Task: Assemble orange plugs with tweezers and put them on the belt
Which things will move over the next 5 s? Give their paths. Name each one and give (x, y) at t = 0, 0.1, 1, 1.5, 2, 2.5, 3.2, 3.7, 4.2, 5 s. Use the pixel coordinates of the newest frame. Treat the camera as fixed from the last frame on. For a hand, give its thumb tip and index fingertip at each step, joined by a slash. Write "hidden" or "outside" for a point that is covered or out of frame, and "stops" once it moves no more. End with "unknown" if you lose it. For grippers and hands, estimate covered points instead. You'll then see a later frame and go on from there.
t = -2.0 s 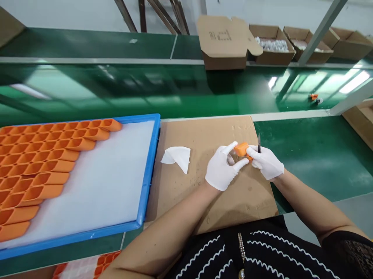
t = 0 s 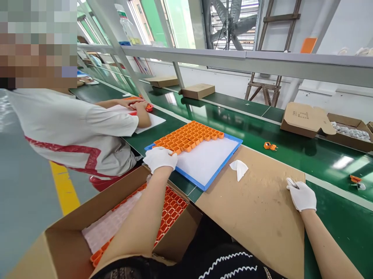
metal tweezers: (293, 184) (292, 183) (322, 172) (313, 183) (298, 208) (300, 214) (307, 210) (305, 210) (304, 212) (305, 207)
orange plug housing: hidden hidden (276, 202) (269, 184) (273, 194) (276, 198) (272, 199) stops
orange pronged cap with wired circuit board: (356, 181) (356, 181) (340, 169) (317, 167) (303, 171) (299, 184) (290, 197) (292, 198) (292, 199) (297, 193)
right hand: (289, 185)/(293, 192) (288, 185)/(292, 192) (319, 172)/(325, 172) (306, 180)/(312, 175) (275, 206)/(288, 185) (281, 203)/(289, 194) (282, 210)/(284, 194) (282, 204)/(286, 192) (283, 203)/(282, 195) (282, 204)/(282, 199)

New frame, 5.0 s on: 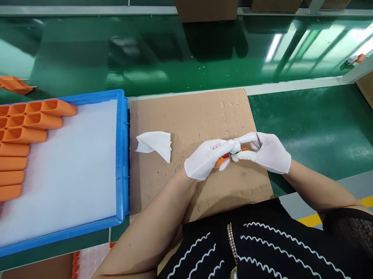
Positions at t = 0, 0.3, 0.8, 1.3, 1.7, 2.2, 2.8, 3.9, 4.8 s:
metal tweezers: (258, 141) (262, 139) (269, 144) (271, 146) (267, 147) (259, 152) (252, 160) (239, 169) (263, 138)
orange plug housing: (221, 160) (216, 140) (221, 138) (221, 138) (222, 132) (225, 136) (226, 140) (234, 142) (235, 153)
orange pronged cap with wired circuit board: (241, 150) (248, 136) (255, 134) (259, 134) (254, 136) (249, 140) (247, 144) (248, 148) (249, 161)
left hand: (236, 139)/(233, 158) (230, 138)/(228, 130) (232, 147)/(228, 126) (230, 148)/(229, 131) (222, 135)/(227, 124) (220, 131)/(229, 127) (226, 142)/(231, 131) (234, 146)/(234, 133) (235, 159)/(237, 143)
right hand: (234, 158)/(232, 148) (243, 143)/(239, 135) (254, 137)/(250, 127) (254, 136)/(251, 125) (250, 140)/(248, 125) (246, 140)/(242, 132) (242, 143)/(240, 134) (245, 156)/(237, 133) (239, 159)/(245, 148)

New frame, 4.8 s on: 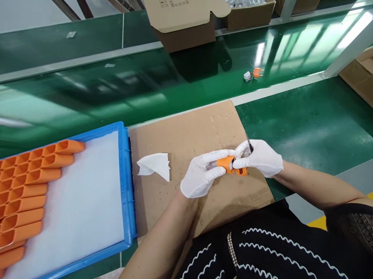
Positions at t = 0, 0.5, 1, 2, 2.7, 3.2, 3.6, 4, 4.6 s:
metal tweezers: (250, 145) (250, 144) (244, 149) (265, 143) (250, 153) (249, 154) (249, 160) (259, 147) (266, 131)
orange plug housing: (226, 164) (228, 164) (227, 151) (221, 158) (223, 162) (224, 168) (224, 168) (223, 165) (219, 163)
orange pronged cap with wired circuit board: (241, 170) (242, 169) (235, 167) (232, 164) (235, 170) (236, 180) (235, 181) (238, 174) (236, 170)
left hand: (226, 170)/(226, 154) (230, 170)/(229, 156) (234, 160)/(221, 143) (234, 162)/(230, 147) (238, 170)/(234, 154) (238, 181)/(242, 154) (239, 183)/(243, 153) (236, 170)/(231, 139) (233, 165)/(222, 133)
right hand: (229, 170)/(236, 157) (231, 171)/(239, 157) (227, 150)/(235, 159) (244, 141)/(232, 148) (230, 161)/(230, 158) (227, 166)/(226, 163) (229, 170)/(228, 168) (238, 148)/(239, 147) (251, 136)/(242, 138)

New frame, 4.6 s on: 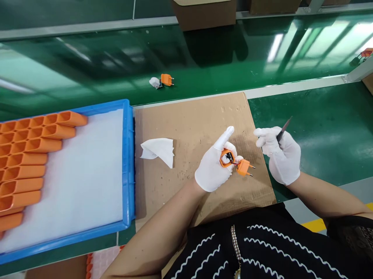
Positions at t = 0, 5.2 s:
orange plug housing: (227, 157) (46, 94)
orange pronged cap with wired circuit board: (243, 167) (44, 102)
left hand: (240, 161)/(234, 126) (236, 131)/(234, 127)

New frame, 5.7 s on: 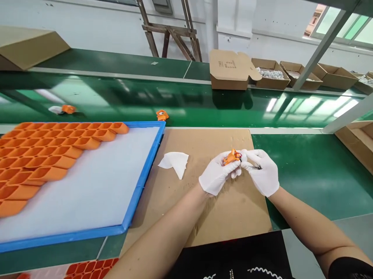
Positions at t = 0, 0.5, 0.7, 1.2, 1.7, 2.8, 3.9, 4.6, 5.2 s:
metal tweezers: (255, 166) (257, 168) (263, 166) (250, 178) (258, 177) (254, 173) (248, 181) (251, 180) (256, 172)
orange plug housing: (229, 160) (233, 169) (234, 171) (230, 171) (231, 179) (231, 173) stops
orange pronged cap with wired circuit board: (237, 155) (236, 152) (235, 153) (234, 155) (243, 166) (247, 164) (241, 168) (241, 165) (244, 166)
left hand: (243, 159)/(242, 159) (241, 155)/(239, 170) (241, 157)/(236, 171) (237, 156)/(240, 167) (239, 157)/(238, 173) (240, 158)/(240, 170) (241, 161)/(237, 176) stops
right hand: (243, 161)/(239, 158) (238, 167)/(239, 155) (241, 164)/(240, 158) (236, 172)/(233, 151) (239, 172)/(237, 163) (242, 164)/(238, 152) (240, 171)/(230, 158) (240, 169)/(237, 151) (239, 168)/(235, 157)

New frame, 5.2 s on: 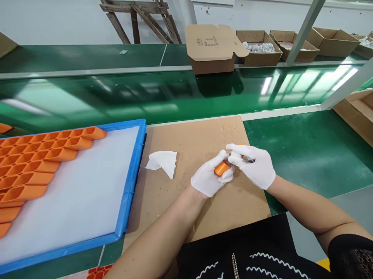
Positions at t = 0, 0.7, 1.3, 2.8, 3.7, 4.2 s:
metal tweezers: (248, 161) (238, 174) (239, 185) (238, 175) (247, 159) (245, 159)
orange plug housing: (221, 168) (218, 170) (215, 173) (215, 170) (219, 170) (220, 171)
orange pronged cap with wired circuit board: (235, 157) (234, 153) (226, 146) (226, 164) (236, 159) (238, 159)
left hand: (230, 151)/(228, 167) (226, 154)/(225, 165) (223, 161)/(217, 169) (221, 152)/(221, 172) (225, 147)/(227, 167) (228, 149)/(229, 169)
right hand: (230, 160)/(224, 149) (224, 164)/(227, 143) (223, 169)/(221, 152) (223, 169)/(222, 167) (229, 165)/(222, 151) (227, 163)/(221, 151)

